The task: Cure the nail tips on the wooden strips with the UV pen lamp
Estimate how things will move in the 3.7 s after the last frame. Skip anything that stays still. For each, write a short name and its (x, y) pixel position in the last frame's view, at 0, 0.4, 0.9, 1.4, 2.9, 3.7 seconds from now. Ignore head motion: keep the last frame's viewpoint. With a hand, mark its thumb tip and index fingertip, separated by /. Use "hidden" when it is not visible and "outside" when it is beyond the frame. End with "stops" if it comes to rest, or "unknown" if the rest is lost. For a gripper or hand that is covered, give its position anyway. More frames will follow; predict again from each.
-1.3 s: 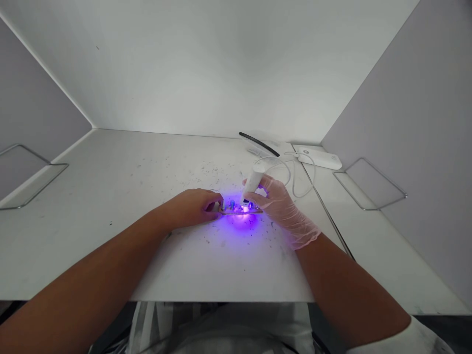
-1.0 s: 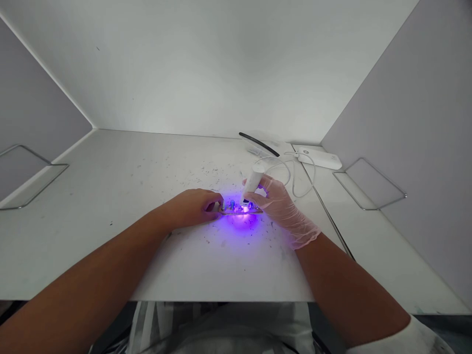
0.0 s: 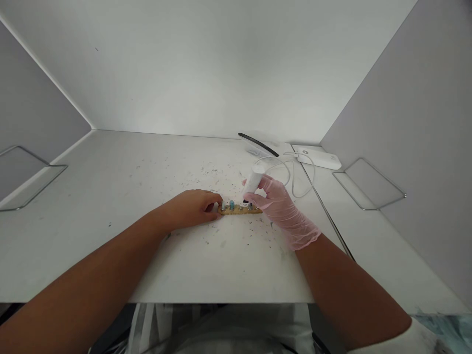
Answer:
white UV pen lamp: (253, 182) (253, 182) (254, 182) (255, 182) (263, 180) (261, 192)
wooden strip with nail tips: (240, 210) (241, 211) (241, 211) (245, 211) (245, 209) (230, 213)
left hand: (219, 215)/(217, 213) (218, 214)/(217, 213) (219, 214)/(216, 214) (224, 215)/(223, 214) (226, 214)/(225, 212) (205, 219)/(201, 215)
right hand: (242, 193)/(244, 190) (243, 194)/(244, 191) (243, 194)/(244, 191) (244, 194)/(245, 191) (253, 187)/(252, 181) (262, 192)/(260, 186)

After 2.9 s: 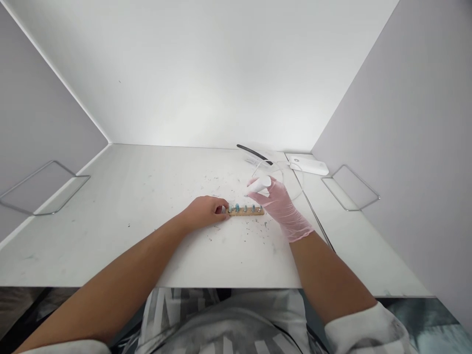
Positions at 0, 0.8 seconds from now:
white UV pen lamp: (258, 186) (257, 196)
wooden strip with nail tips: (244, 211) (231, 215)
left hand: (228, 215)/(226, 214) (210, 220)/(207, 217)

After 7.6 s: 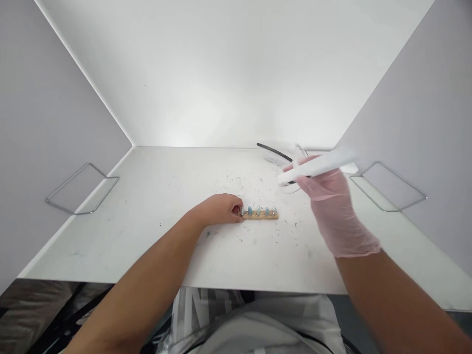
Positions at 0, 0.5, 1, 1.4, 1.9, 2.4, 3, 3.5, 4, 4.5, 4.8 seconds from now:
white UV pen lamp: (316, 167) (275, 186) (270, 189) stops
right hand: (291, 177)/(294, 168) (265, 196)/(264, 186) (261, 200)/(261, 197) stops

